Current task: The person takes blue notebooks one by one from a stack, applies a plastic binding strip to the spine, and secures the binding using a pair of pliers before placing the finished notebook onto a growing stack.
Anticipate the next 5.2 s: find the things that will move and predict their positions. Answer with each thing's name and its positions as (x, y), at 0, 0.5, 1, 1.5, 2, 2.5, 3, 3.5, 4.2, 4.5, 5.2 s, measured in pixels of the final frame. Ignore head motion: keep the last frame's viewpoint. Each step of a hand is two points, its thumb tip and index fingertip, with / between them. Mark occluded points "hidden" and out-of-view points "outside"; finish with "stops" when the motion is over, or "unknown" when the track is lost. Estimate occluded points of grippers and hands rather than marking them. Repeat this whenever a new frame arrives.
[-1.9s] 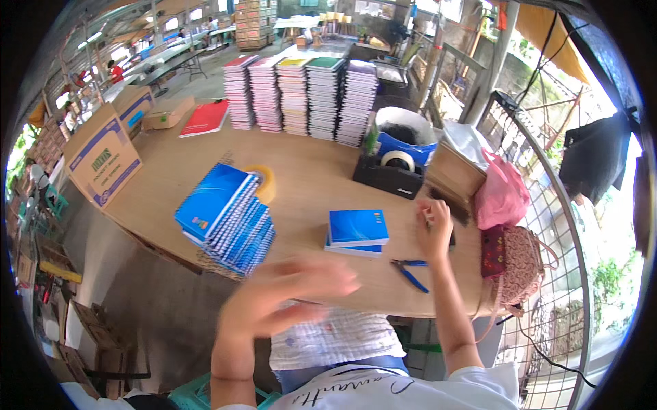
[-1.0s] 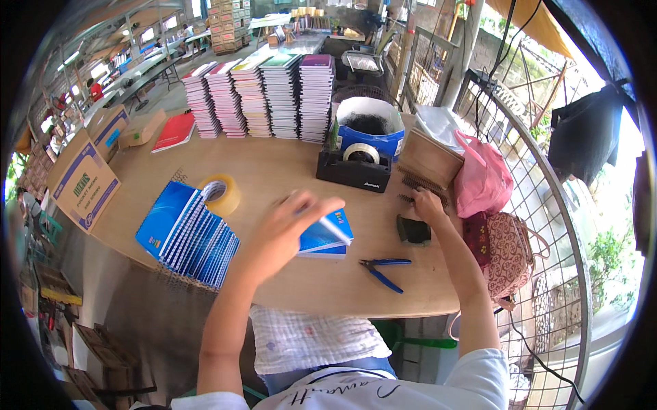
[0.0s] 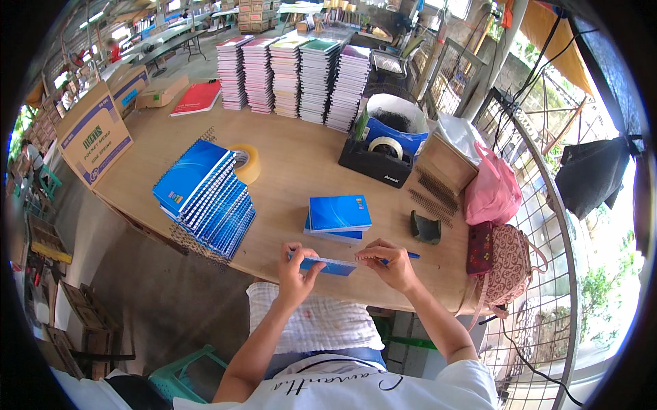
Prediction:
blue-handled pliers: (411, 255) (411, 255) (411, 255) (411, 255) (411, 255) (411, 255) (411, 255) (411, 255) (411, 255) (390, 257) (367, 248)
dark green curved rubber pad: (425, 228) (425, 228) (425, 228) (421, 222) (375, 267) (377, 259) (363, 263) (371, 255) (417, 232) stops
blue pocket notebook: (326, 265) (327, 264) (332, 267) (331, 268) (332, 271) (335, 270) (343, 274) (343, 278) (355, 285) (354, 279) (346, 287)
black spiral binding coil: (372, 260) (366, 264) (368, 265) (380, 264) (381, 282) (388, 289) (378, 286) (364, 285) (367, 278) (365, 269) (361, 276)
left hand: (326, 264)/(314, 257) (326, 262)/(313, 255) (329, 265)/(319, 257) (340, 273)/(320, 260) (344, 276)/(319, 255) (347, 276)/(320, 253) (354, 280)/(327, 256) (321, 264)/(314, 247) (339, 271)/(327, 235) (339, 264)/(321, 224) (339, 266)/(322, 222)
right hand: (363, 262)/(358, 255) (362, 268)/(357, 257) (357, 268)/(362, 260) (413, 228)/(428, 214) (386, 275)/(373, 264) (384, 278)/(370, 268) (370, 280)/(360, 263) (381, 271)/(364, 262) (411, 248)/(414, 227) (387, 272)/(391, 250) (372, 258)/(364, 247)

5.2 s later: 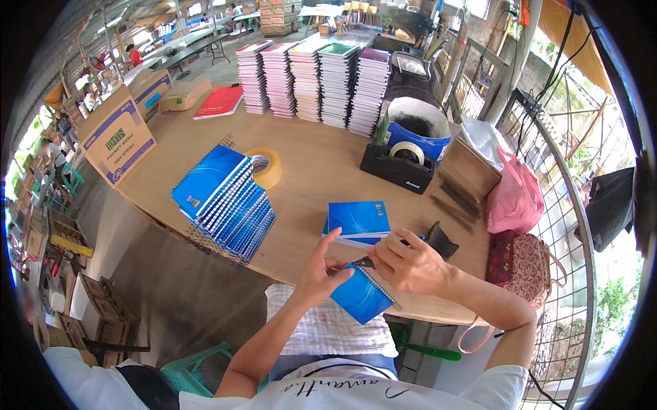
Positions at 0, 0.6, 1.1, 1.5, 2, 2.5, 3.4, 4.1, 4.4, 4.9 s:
blue-handled pliers: (368, 262) (415, 260) (387, 273) (413, 260) stops
dark green curved rubber pad: (441, 241) (441, 241) (441, 241) (441, 241) (441, 241) (441, 241) (441, 241) (441, 241) (441, 241) (404, 269)
blue pocket notebook: (360, 294) (209, 154) (208, 194) (211, 179) stops
blue pocket notebook: (358, 218) (358, 218) (358, 218) (365, 227) (370, 219) (343, 271) (344, 272) (342, 274) (343, 274) (348, 276)
black spiral binding coil: (376, 284) (201, 122) hidden hidden hidden hidden hidden hidden hidden hidden
black spiral binding coil: hidden hidden hidden (447, 205) (456, 195) (388, 266) (388, 273) (382, 281) (377, 280) (396, 296)
left hand: (354, 273)/(339, 228) (153, 154)/(161, 134) (251, 163)/(252, 166) (369, 227)/(385, 223) (381, 207)/(392, 204) (344, 272)/(333, 259) (349, 273)/(333, 262) (349, 277)/(333, 266) (353, 277)/(336, 267) (360, 286)/(337, 264)
right hand: (387, 267)/(379, 255) (423, 263)/(425, 247) (404, 281)/(406, 263) (450, 209)/(451, 202) (457, 205)/(457, 198) (385, 265)/(380, 257) (381, 275)/(380, 270) (376, 281)/(378, 270) (369, 285)/(376, 274) (418, 271)/(398, 267)

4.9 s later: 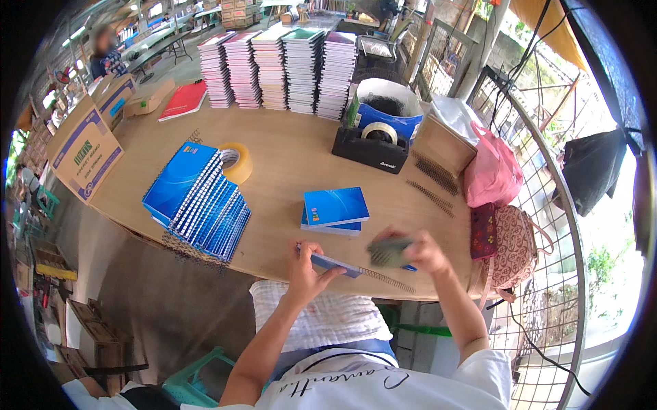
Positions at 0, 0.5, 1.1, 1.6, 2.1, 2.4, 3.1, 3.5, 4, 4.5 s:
blue-handled pliers: (409, 268) (409, 268) (409, 268) (409, 268) (409, 268) (409, 268) (352, 249) (400, 221) (390, 252) (389, 255)
dark green curved rubber pad: (389, 251) (370, 255) (369, 241) (365, 251) (360, 257) (413, 218) stops
blue pocket notebook: (332, 264) (339, 266) (344, 268) (354, 276) (363, 280) (359, 276) (346, 282) (333, 250) (177, 174) (177, 174)
black spiral binding coil: (384, 279) (367, 276) (373, 278) (376, 279) (369, 277) (364, 269) (360, 274) (331, 229) hidden hidden
left hand: (346, 273)/(319, 253) (353, 274)/(326, 251) (344, 267)/(326, 245) (332, 263)/(319, 242) (342, 266)/(330, 241) (340, 266)/(329, 232) (337, 266)/(325, 228) (304, 249)/(293, 223) (152, 182)/(142, 163) (313, 200)/(301, 194)
right hand: (404, 252)/(382, 250) (377, 269)/(366, 257) (377, 261)/(364, 250) (377, 257)/(360, 252) (369, 272)/(359, 261) (414, 233)/(416, 201) (370, 250)/(357, 239) (394, 236)/(393, 219) (389, 259)/(391, 243) (417, 188)/(420, 184)

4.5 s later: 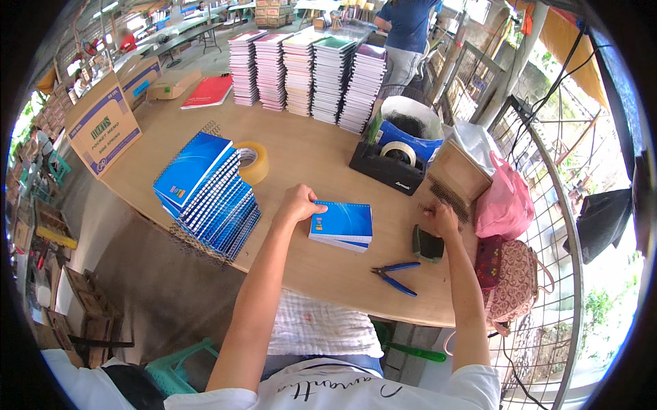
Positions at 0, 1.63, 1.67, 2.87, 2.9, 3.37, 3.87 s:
blue-handled pliers: (392, 274) (397, 264) (396, 265) (378, 285) stops
blue pocket notebook: (342, 219) (344, 212) (344, 212) (346, 208) (346, 207) stops
left hand: (325, 210)/(313, 202) (334, 239)/(341, 226) (334, 238)/(341, 226) (338, 225)/(348, 218) (338, 224)/(348, 217) (340, 226)/(351, 216) (345, 226)/(351, 214)
right hand: (429, 211)/(433, 208) (401, 272)/(403, 255) (401, 273)/(403, 255) (384, 243)/(388, 229) (381, 238)/(386, 224) (366, 220)/(380, 204) (360, 222)/(377, 198)

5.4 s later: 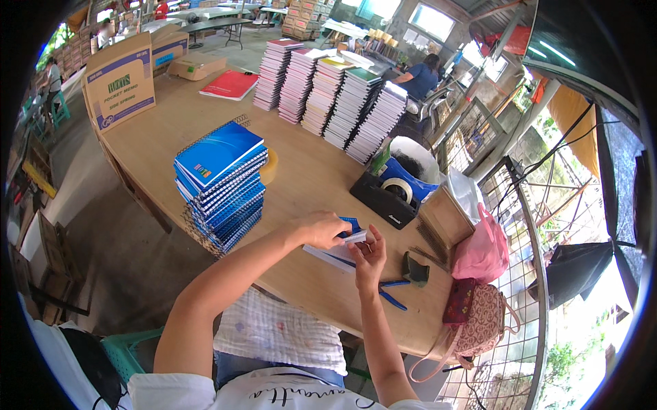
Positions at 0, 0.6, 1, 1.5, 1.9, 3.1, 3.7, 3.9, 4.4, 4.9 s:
dark green curved rubber pad: (415, 269) (415, 269) (415, 269) (415, 269) (415, 269) (415, 269) (415, 269) (415, 269) (415, 269) (372, 294)
blue pocket notebook: (347, 230) (347, 230) (345, 232) (341, 268) (335, 282) (334, 288) (331, 287) (331, 289) (325, 288) (323, 290)
black spiral binding coil: hidden hidden hidden hidden hidden (375, 292) (369, 298) (365, 297) (359, 299) (365, 310)
left hand: (341, 244)/(347, 234) (340, 239)/(340, 234) (340, 244)/(342, 237) (323, 263)/(314, 225) (320, 280)/(330, 275) (336, 291)/(324, 280) (333, 289)/(321, 278) (332, 290)/(320, 280) (332, 292)/(320, 280) (332, 300)/(314, 275)
right hand: (349, 244)/(369, 226) (350, 249)/(371, 227) (366, 233)/(359, 236) (364, 276)/(367, 267) (395, 268)/(395, 265) (374, 293)/(371, 285) (361, 301)/(361, 294) (357, 300)/(361, 293) (353, 303)/(359, 287) (378, 299)/(366, 286)

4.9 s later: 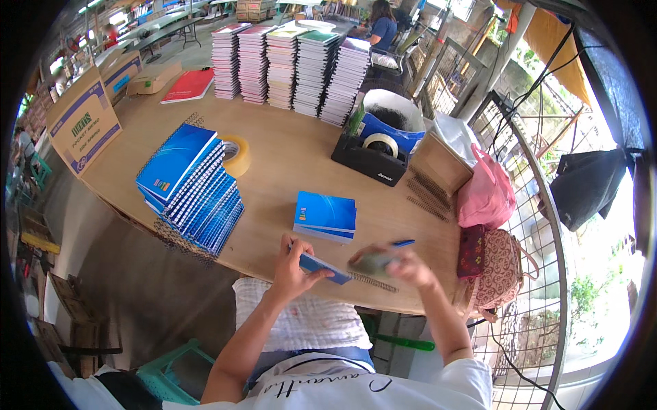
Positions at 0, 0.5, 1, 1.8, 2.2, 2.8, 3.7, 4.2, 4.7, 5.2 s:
blue-handled pliers: (401, 244) (401, 244) (401, 244) (401, 244) (386, 255) (354, 257) (376, 263) (377, 260) (377, 260) (370, 256)
dark green curved rubber pad: (374, 262) (377, 259) (366, 263) (358, 259) (414, 223) stops
blue pocket notebook: (322, 269) (331, 272) (345, 277) (353, 286) (347, 280) (342, 285) (178, 164) stops
black spiral binding coil: (371, 281) (373, 291) (363, 285) (359, 281) (360, 272) (358, 277) hidden hidden hidden hidden
left hand: (334, 277)/(309, 256) (344, 282)/(319, 259) (352, 285)/(331, 260) (332, 270)/(324, 253) (331, 266)/(323, 233) (332, 266)/(320, 226) (207, 121)/(204, 129) (306, 192)/(292, 177) (305, 201)/(299, 192) (326, 234)/(336, 219)
right hand: (380, 268)/(366, 256) (386, 274)/(365, 265) (369, 275)/(361, 262) (366, 268)/(358, 257) (392, 261)/(393, 237) (374, 258)/(359, 244) (377, 272)/(378, 253) (419, 197)/(423, 193) (415, 195)/(414, 190) (369, 256)/(376, 245)

